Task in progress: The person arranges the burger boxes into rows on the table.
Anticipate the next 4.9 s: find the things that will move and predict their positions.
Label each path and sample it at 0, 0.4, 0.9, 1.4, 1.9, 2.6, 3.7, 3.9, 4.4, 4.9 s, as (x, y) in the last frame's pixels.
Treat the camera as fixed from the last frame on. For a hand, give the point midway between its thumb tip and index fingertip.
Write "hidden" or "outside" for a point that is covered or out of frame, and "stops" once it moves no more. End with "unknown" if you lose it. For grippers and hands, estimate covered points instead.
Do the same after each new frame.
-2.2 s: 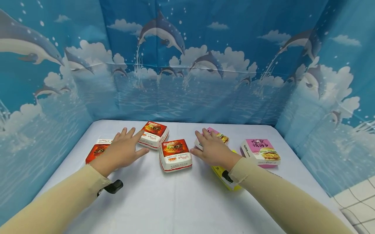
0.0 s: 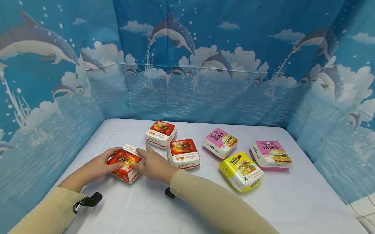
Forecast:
red and white burger box: (125, 164) (130, 169) (133, 170) (135, 172) (136, 173) (135, 174) stops
left hand: (129, 157) (135, 160) (135, 160) (137, 160) (139, 162) stops
right hand: (140, 158) (141, 161) (147, 164) (148, 167) (149, 168) (150, 167) (147, 167) (146, 168) (147, 171) (148, 171)

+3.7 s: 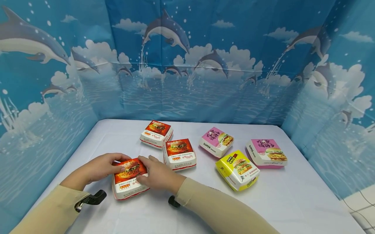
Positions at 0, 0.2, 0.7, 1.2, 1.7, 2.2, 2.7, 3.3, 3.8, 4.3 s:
left hand: (135, 165) (134, 165) (134, 165) (136, 165) (136, 164) (137, 163) (136, 163) (137, 164) (136, 163) (134, 152)
right hand: (142, 168) (142, 169) (143, 172) (144, 173) (143, 170) (144, 171) (144, 171) (144, 171) (144, 170) (148, 159)

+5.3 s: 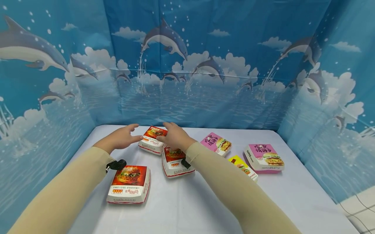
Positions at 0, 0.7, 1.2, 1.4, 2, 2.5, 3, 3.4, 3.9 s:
red and white burger box: (153, 140) (154, 140) (154, 140) (154, 139) (151, 140) (145, 142) (139, 145) stops
left hand: (147, 131) (154, 135) (155, 137) (154, 138) (150, 138) (144, 140) (137, 143) stops
right hand: (165, 131) (167, 138) (167, 139) (166, 140) (163, 143) (157, 147) (151, 151) stops

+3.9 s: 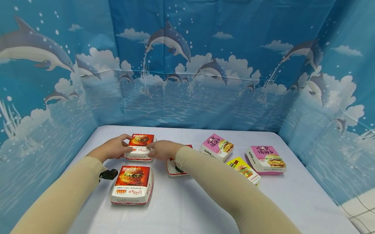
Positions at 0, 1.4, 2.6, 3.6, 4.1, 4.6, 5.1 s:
left hand: (139, 144) (141, 145) (141, 144) (152, 135) (166, 137) (176, 144) (181, 153)
right hand: (152, 152) (155, 149) (155, 149) (164, 140) (179, 139) (189, 143) (192, 148)

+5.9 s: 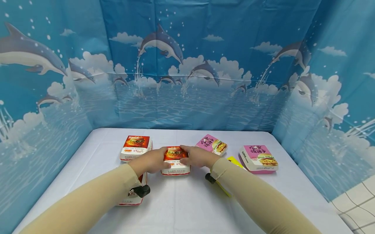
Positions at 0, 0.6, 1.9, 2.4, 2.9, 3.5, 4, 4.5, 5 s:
red and white burger box: (176, 161) (176, 161) (173, 152) stops
left hand: (175, 157) (175, 157) (172, 148) (172, 145) (172, 147) stops
right hand: (185, 154) (185, 154) (183, 147) (182, 143) (182, 146) stops

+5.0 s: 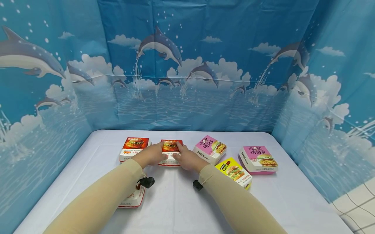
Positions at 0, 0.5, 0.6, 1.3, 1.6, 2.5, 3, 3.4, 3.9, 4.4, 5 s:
left hand: (172, 150) (171, 149) (171, 149) (171, 148) (170, 148) (170, 147) (174, 141) (187, 142) (202, 147) (217, 159) (230, 170)
right hand: (181, 148) (180, 147) (180, 147) (180, 147) (181, 147) (183, 147) (185, 146) (198, 144) (224, 148) (234, 162) (236, 171)

